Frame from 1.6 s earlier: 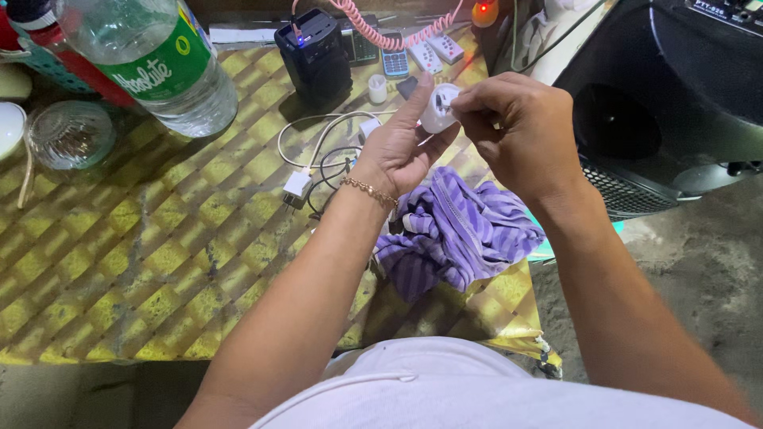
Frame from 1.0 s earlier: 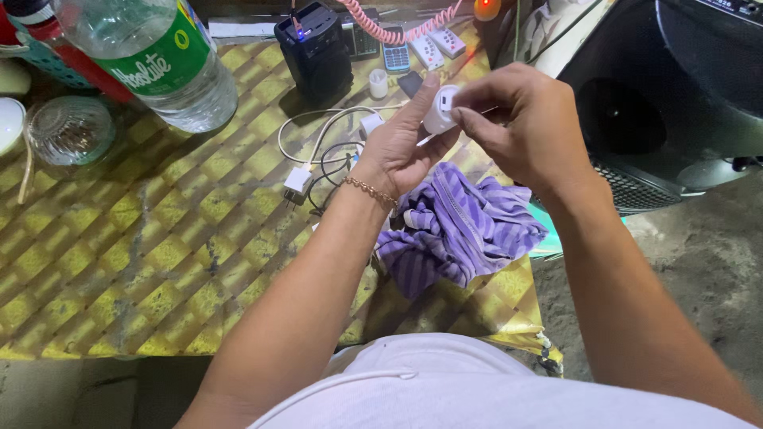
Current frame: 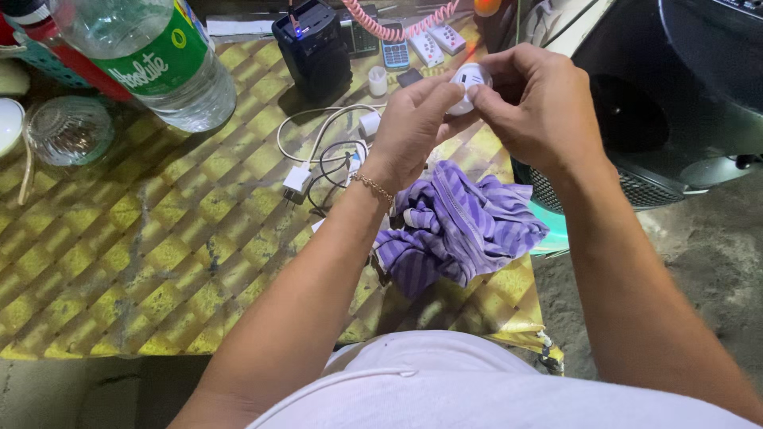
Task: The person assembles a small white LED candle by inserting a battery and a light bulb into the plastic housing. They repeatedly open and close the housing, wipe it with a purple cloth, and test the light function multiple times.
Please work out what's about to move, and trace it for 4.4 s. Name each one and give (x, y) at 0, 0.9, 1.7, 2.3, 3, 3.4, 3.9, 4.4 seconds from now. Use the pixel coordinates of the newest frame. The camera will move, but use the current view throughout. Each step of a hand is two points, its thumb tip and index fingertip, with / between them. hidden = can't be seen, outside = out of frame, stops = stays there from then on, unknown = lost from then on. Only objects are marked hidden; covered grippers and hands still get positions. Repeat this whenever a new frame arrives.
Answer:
white LED candle: (467, 88) (475, 81) (471, 38) (480, 30) (450, 20) (451, 39) (453, 45) (453, 53)
small white battery cover: (475, 80) (487, 76) hidden hidden hidden (457, 46) (471, 50) hidden
left hand: (457, 85)/(473, 76) (469, 85)/(467, 64) (468, 68)/(440, 21) (482, 51)/(466, 24) (458, 45)/(423, 14) (444, 40)/(454, 27) (457, 51)/(447, 36) (469, 66)/(448, 31)
right hand: (473, 86)/(481, 68) (484, 78)/(475, 72) (496, 47)/(483, 22) (517, 52)/(490, 34) (495, 42)/(485, 44) (469, 49)/(456, 21) (474, 47)/(453, 37) (476, 45)/(465, 40)

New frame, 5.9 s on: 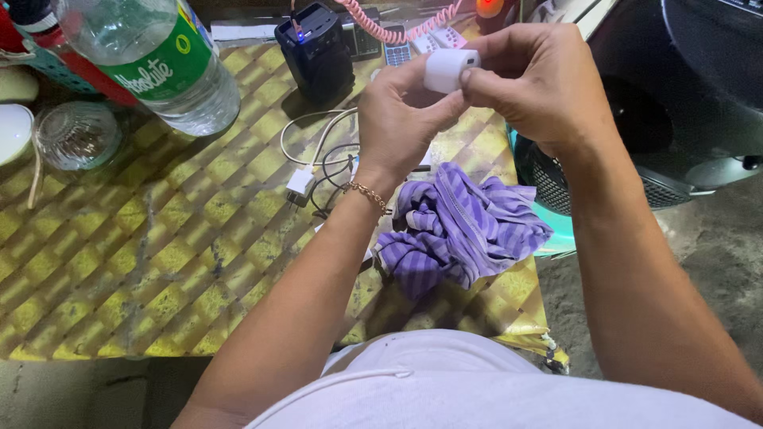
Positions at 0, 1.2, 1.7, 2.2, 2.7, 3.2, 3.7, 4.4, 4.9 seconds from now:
white LED candle: (451, 69) (435, 81) (437, 74) (429, 72) (434, 75) (442, 81) (436, 82) (440, 67) (448, 68)
small white battery cover: hidden (469, 77) (480, 83) (486, 87) (484, 83) hidden hidden hidden hidden
left hand: (467, 95)/(452, 61) (458, 95)/(442, 84) (440, 87)/(431, 65) (431, 77)/(438, 69) (420, 61)/(448, 74) (441, 78)/(452, 75) (439, 76)/(442, 81) (447, 76)/(428, 36) (448, 73)/(440, 43)
right hand: (463, 76)/(466, 62) (476, 81)/(465, 58) (504, 61)/(478, 62) (453, 84)/(442, 66) (451, 75)/(443, 65) (462, 87)/(456, 73) (458, 89)/(451, 75) (464, 74)/(458, 71) (473, 61)/(474, 57)

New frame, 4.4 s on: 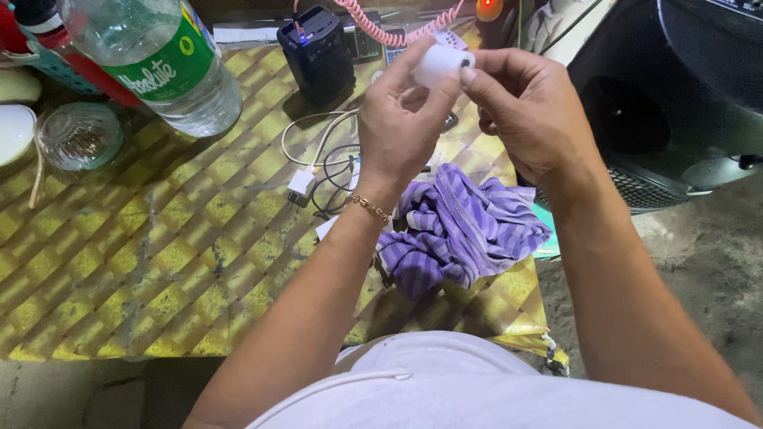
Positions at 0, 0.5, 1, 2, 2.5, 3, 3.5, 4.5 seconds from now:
white LED candle: (442, 67) (450, 67) (436, 65) (454, 58) (449, 75) (447, 77) (453, 86) (447, 94)
left hand: (449, 75)/(431, 35) (450, 72)/(443, 42) (431, 67)/(429, 47) (460, 75)/(445, 32) (449, 88)/(440, 56) (426, 77)/(438, 57) (439, 83)/(455, 68) (438, 95)/(442, 77)
right hand: (466, 73)/(461, 71) (475, 60)/(477, 57) (459, 76)/(453, 54) (473, 57)/(484, 50) (470, 66)/(472, 67) (467, 65)/(471, 72) (464, 70)/(485, 80) (462, 82)/(478, 92)

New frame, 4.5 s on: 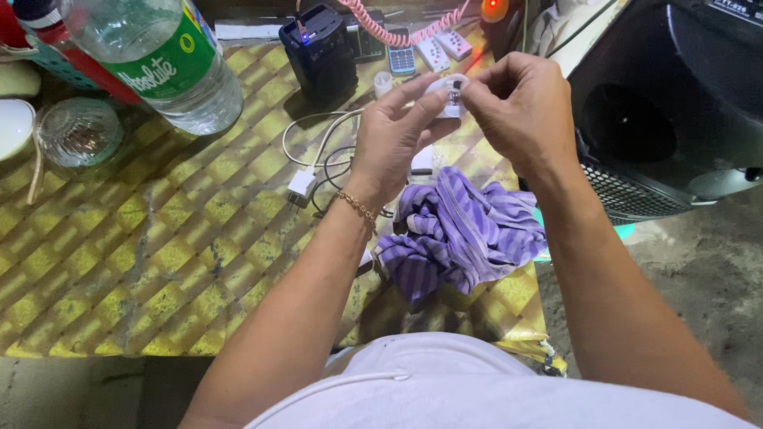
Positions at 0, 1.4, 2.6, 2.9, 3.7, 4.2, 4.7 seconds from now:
white LED candle: (448, 95) (462, 84) (456, 89) (449, 89) (437, 100) stops
left hand: (440, 96)/(443, 78) (440, 81)/(461, 74) (462, 112)/(452, 66) (453, 107)/(442, 69) (435, 100)/(425, 86) (445, 99)/(427, 85) (452, 103)/(427, 82)
right hand: (463, 83)/(480, 93) (483, 71)/(475, 68) (461, 105)/(454, 107) (462, 95)/(456, 102) (449, 106)/(460, 102) (452, 105)/(464, 99) (459, 99)/(447, 93)

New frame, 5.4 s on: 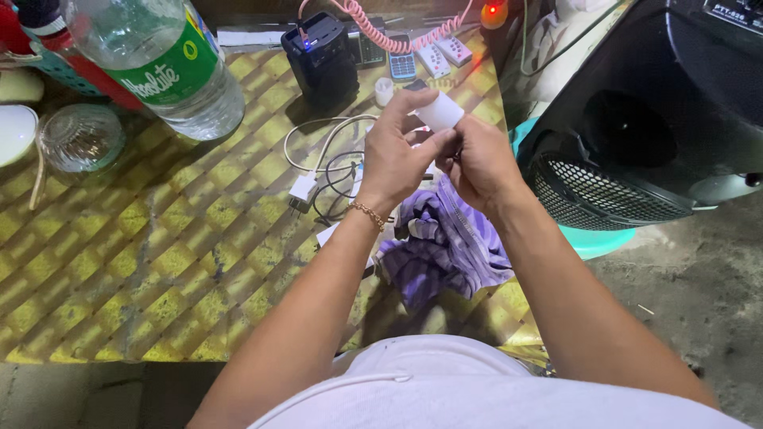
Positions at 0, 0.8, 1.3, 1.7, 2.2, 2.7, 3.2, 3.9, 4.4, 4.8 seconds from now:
white LED candle: (439, 112) (431, 91) (434, 98) (437, 93) (427, 85) (434, 95) (438, 102) (428, 98) (419, 92) (421, 95)
silver button battery: hidden hidden hidden hidden hidden hidden hidden (470, 89) (451, 111) (455, 108)
left hand: (452, 135)/(433, 95) (418, 102)/(415, 75) (425, 108)/(422, 90) (421, 106)/(424, 83) (408, 97)/(424, 74) (436, 106)/(420, 83) (443, 114)/(426, 84) (424, 106)/(415, 74) (438, 112)/(412, 68) (441, 108)/(419, 73)
right hand: (455, 119)/(441, 117) (463, 82)/(463, 84) (459, 88)/(457, 88) (504, 76)/(498, 66) (508, 75)/(507, 68) (459, 103)/(456, 96) (453, 106)/(457, 101) (474, 91)/(476, 103) (453, 113)/(453, 118) (459, 109)/(461, 100)

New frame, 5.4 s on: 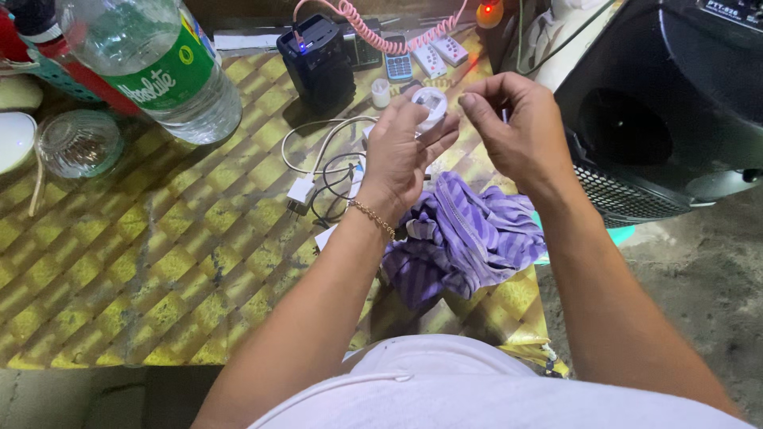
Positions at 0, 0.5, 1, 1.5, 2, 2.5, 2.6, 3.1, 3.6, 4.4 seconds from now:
white LED candle: (428, 108) (434, 117) (435, 113) (439, 113) (438, 111) (446, 104) (448, 104) (447, 106) (455, 89) (460, 64)
small white battery cover: (504, 116) (514, 112) (524, 108) (522, 109) (519, 109) hidden hidden hidden hidden hidden
silver button battery: (463, 98) (444, 116) (477, 98) (473, 100) (468, 103) (459, 106) (462, 104) (461, 104) (478, 85) hidden
left hand: (426, 108)/(421, 88) (450, 120)/(433, 95) (434, 120)/(423, 100) (438, 115)/(429, 99) (442, 115)/(429, 92) (456, 117)/(444, 78) (459, 115)/(446, 77) (459, 117)/(449, 80) (459, 108)/(446, 62) (457, 90)/(449, 30)
right hand: (464, 100)/(467, 102) (447, 115)/(452, 112) (477, 96)/(473, 89) (485, 97)/(477, 102) (469, 106)/(472, 95) (465, 108)/(466, 104) (466, 105)/(468, 102) (467, 104)/(476, 98) (479, 87)/(484, 81) (481, 72)/(486, 79)

